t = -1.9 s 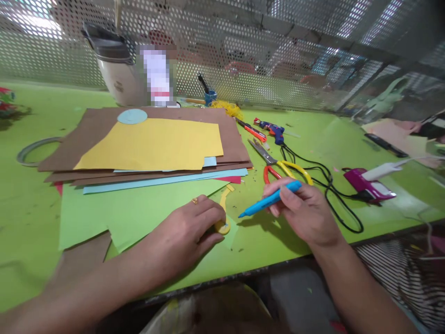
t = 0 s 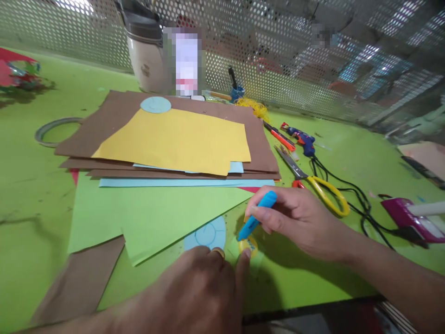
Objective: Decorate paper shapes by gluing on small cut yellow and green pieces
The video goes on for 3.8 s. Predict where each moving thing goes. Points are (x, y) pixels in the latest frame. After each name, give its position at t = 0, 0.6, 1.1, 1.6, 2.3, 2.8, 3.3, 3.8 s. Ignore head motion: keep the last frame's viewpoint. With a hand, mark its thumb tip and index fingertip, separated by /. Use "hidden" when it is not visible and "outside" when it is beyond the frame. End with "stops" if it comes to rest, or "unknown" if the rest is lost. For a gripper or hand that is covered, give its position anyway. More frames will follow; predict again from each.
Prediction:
blue marker pen: (257, 215) (261, 213) (279, 215) (302, 246) (299, 310) (330, 268) (260, 230) (228, 231)
left hand: (223, 289)/(253, 266) (230, 292)/(251, 262) (223, 285)/(249, 261) (216, 280)/(248, 252) (219, 278)/(251, 253) (217, 280)/(250, 253) (228, 294)/(246, 273) (218, 299)/(208, 322)
right hand: (249, 212)/(255, 227) (257, 205)/(259, 218) (280, 206)/(274, 218) (300, 247)/(292, 251) (285, 324)/(284, 297) (328, 268)/(319, 261) (251, 227)/(260, 241) (211, 232)/(245, 241)

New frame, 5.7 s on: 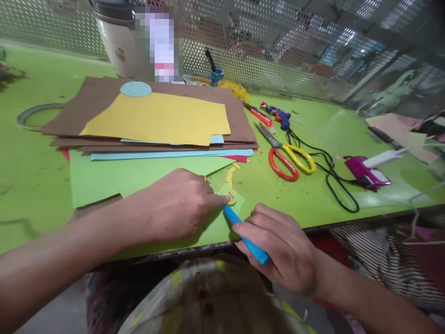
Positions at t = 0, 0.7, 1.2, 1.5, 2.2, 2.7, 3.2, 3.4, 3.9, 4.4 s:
small yellow round cap: (230, 198) (230, 198) (230, 198) (230, 198) (226, 195) (49, 175) (31, 163) stops
blue marker pen: (245, 235) (262, 237) (256, 234) (287, 206) (263, 169) (262, 164) stops
small green paper square: (232, 201) (232, 201) (232, 201) (232, 201) (232, 201) (224, 198) (228, 188) (207, 175) (193, 173) (212, 145)
right hand: (242, 245)/(233, 237) (262, 247)/(252, 237) (258, 245)/(247, 235) (286, 213)/(277, 198) (250, 181)/(250, 172) (237, 212)/(238, 214) (238, 193)/(233, 198) (222, 182)/(216, 191) (203, 159)/(204, 163) (221, 140)/(224, 152)

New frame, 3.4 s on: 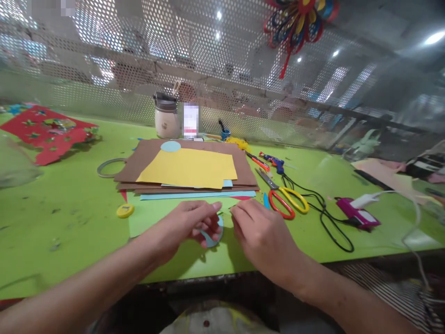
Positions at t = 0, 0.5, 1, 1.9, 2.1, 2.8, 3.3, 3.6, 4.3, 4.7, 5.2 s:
small green paper square: (228, 212) (219, 210) (231, 190) (228, 194) (229, 192) (228, 191) (220, 199) (219, 197) (208, 193) (198, 180) (197, 179)
left hand: (224, 209)/(220, 226) (213, 207)/(210, 209) (185, 233)/(216, 205) (185, 207)/(191, 207) (185, 218)/(192, 211) (223, 188)/(221, 195) (217, 201)/(210, 203) (217, 200)/(212, 204) (214, 192)/(201, 196) (205, 180)/(194, 183) (204, 179)/(190, 185)
right hand: (238, 217)/(233, 224) (225, 200)/(224, 202) (236, 187)/(238, 194) (233, 190)/(237, 199) (233, 190)/(238, 198) (232, 188)/(233, 196) (224, 196)/(228, 205) (224, 194)/(228, 205) (233, 191)/(232, 200) (283, 196)/(283, 196) (279, 200)/(279, 192)

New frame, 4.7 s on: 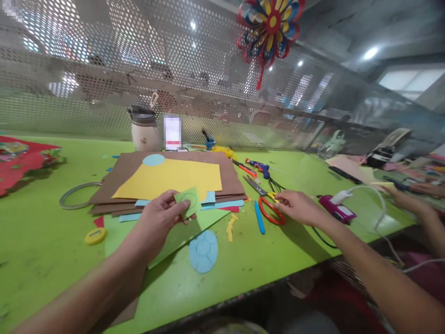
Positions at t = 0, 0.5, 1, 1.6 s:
right hand: (273, 204)/(273, 203) (270, 207)/(268, 199) (267, 204)/(267, 198) (262, 210)/(253, 192)

